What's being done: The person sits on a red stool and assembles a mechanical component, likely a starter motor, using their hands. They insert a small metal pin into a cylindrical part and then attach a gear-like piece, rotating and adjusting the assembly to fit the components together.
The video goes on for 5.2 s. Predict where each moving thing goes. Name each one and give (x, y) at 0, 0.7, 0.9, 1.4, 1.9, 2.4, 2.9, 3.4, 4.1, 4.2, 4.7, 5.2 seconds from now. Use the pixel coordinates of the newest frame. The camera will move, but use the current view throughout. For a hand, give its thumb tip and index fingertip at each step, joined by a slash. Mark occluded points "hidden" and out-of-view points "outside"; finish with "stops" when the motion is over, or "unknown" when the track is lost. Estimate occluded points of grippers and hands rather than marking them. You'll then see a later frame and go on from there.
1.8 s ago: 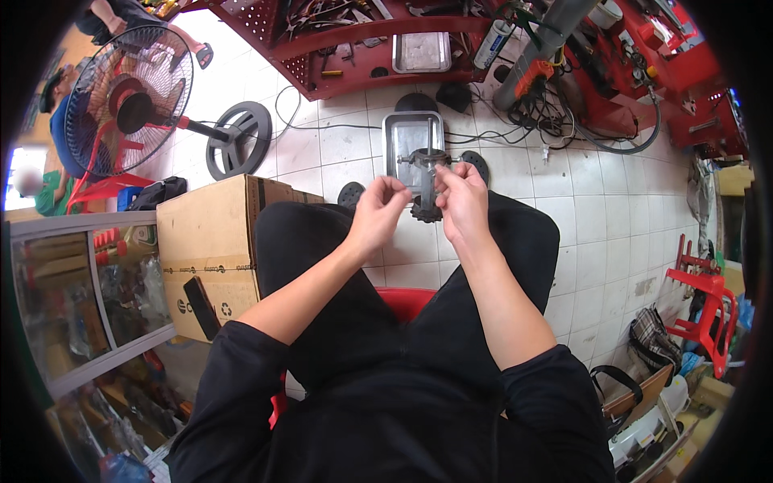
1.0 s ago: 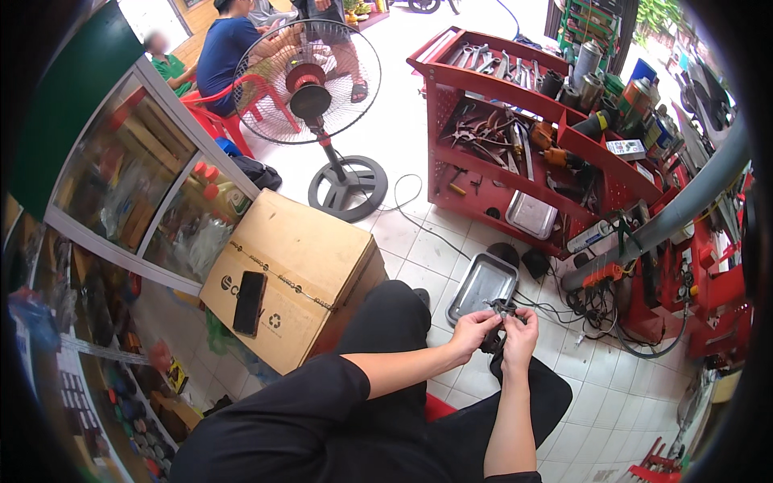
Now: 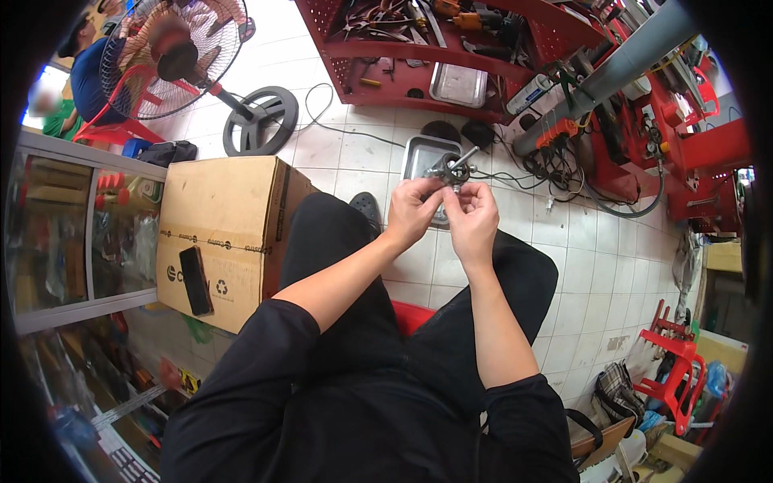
dark metal cylindrical gear assembly with bolts: (446, 173) (442, 165) (441, 165) (444, 157) (446, 176) (445, 170) (449, 168) (442, 164) stops
right hand: (448, 190)/(457, 193) (452, 192)/(460, 202) (449, 192)/(459, 202) (450, 195)/(459, 199) (458, 192)/(464, 185) (456, 199)/(467, 205) (455, 196)/(464, 204) (454, 198)/(463, 207) stops

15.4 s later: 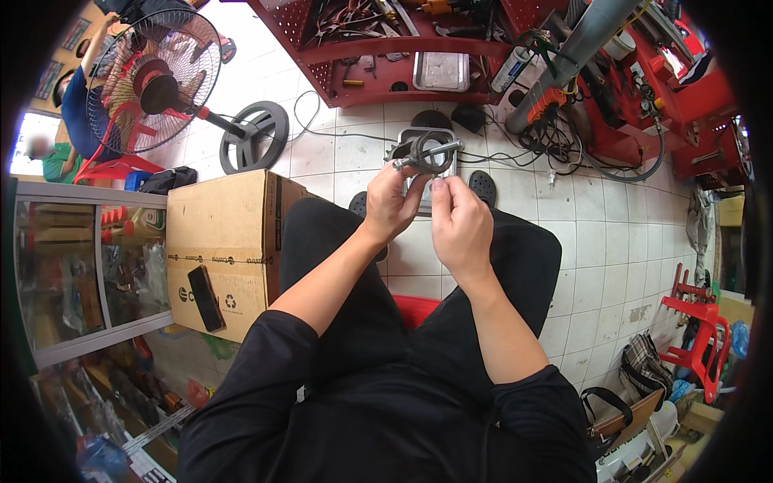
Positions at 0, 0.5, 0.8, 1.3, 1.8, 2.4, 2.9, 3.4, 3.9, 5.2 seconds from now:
left hand: (422, 181)/(424, 170) (423, 181)/(424, 171) (424, 182)/(425, 172) (422, 180)/(421, 171) (422, 178)/(419, 171) (422, 182)/(423, 173) (424, 181)/(424, 173) (421, 181)/(422, 172) (416, 167)/(412, 171) (401, 160)/(415, 159)
right hand: (429, 188)/(442, 192) (428, 188)/(443, 193) (432, 189)/(445, 189) (435, 190)/(445, 189) (432, 184)/(441, 201) (434, 184)/(446, 194) (436, 184)/(435, 196) (427, 191)/(440, 187) (423, 201)/(425, 173) (418, 203)/(414, 190)

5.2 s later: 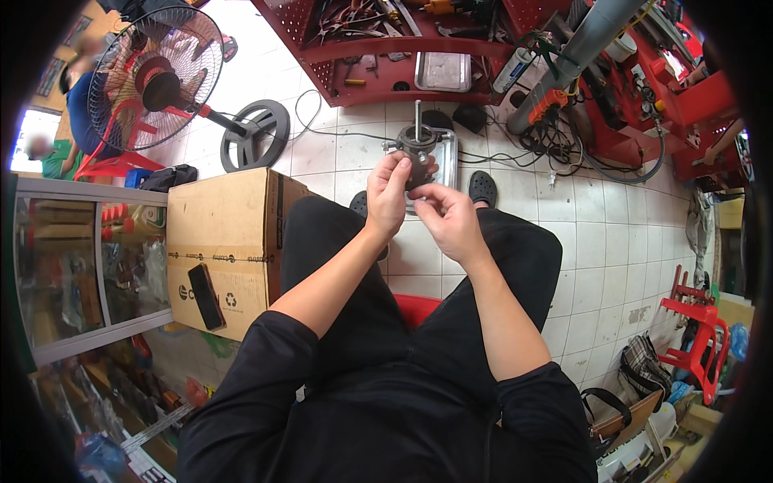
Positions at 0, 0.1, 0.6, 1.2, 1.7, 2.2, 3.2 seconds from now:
dark metal cylindrical gear assembly with bolts: (417, 155) (418, 155) (428, 171) (443, 161) (444, 163) (455, 182) (448, 184)
left hand: (405, 159)/(419, 158) (409, 159)/(420, 161) (420, 166)/(428, 170) (448, 202)/(449, 176) (443, 212)/(444, 173) (449, 218)/(440, 185) (429, 172)/(437, 170)
right hand: (422, 201)/(417, 189) (431, 194)/(428, 184) (449, 179)/(456, 156) (458, 172)/(464, 163) (452, 181)/(460, 166) (447, 202)/(456, 171) (438, 185)/(434, 179)

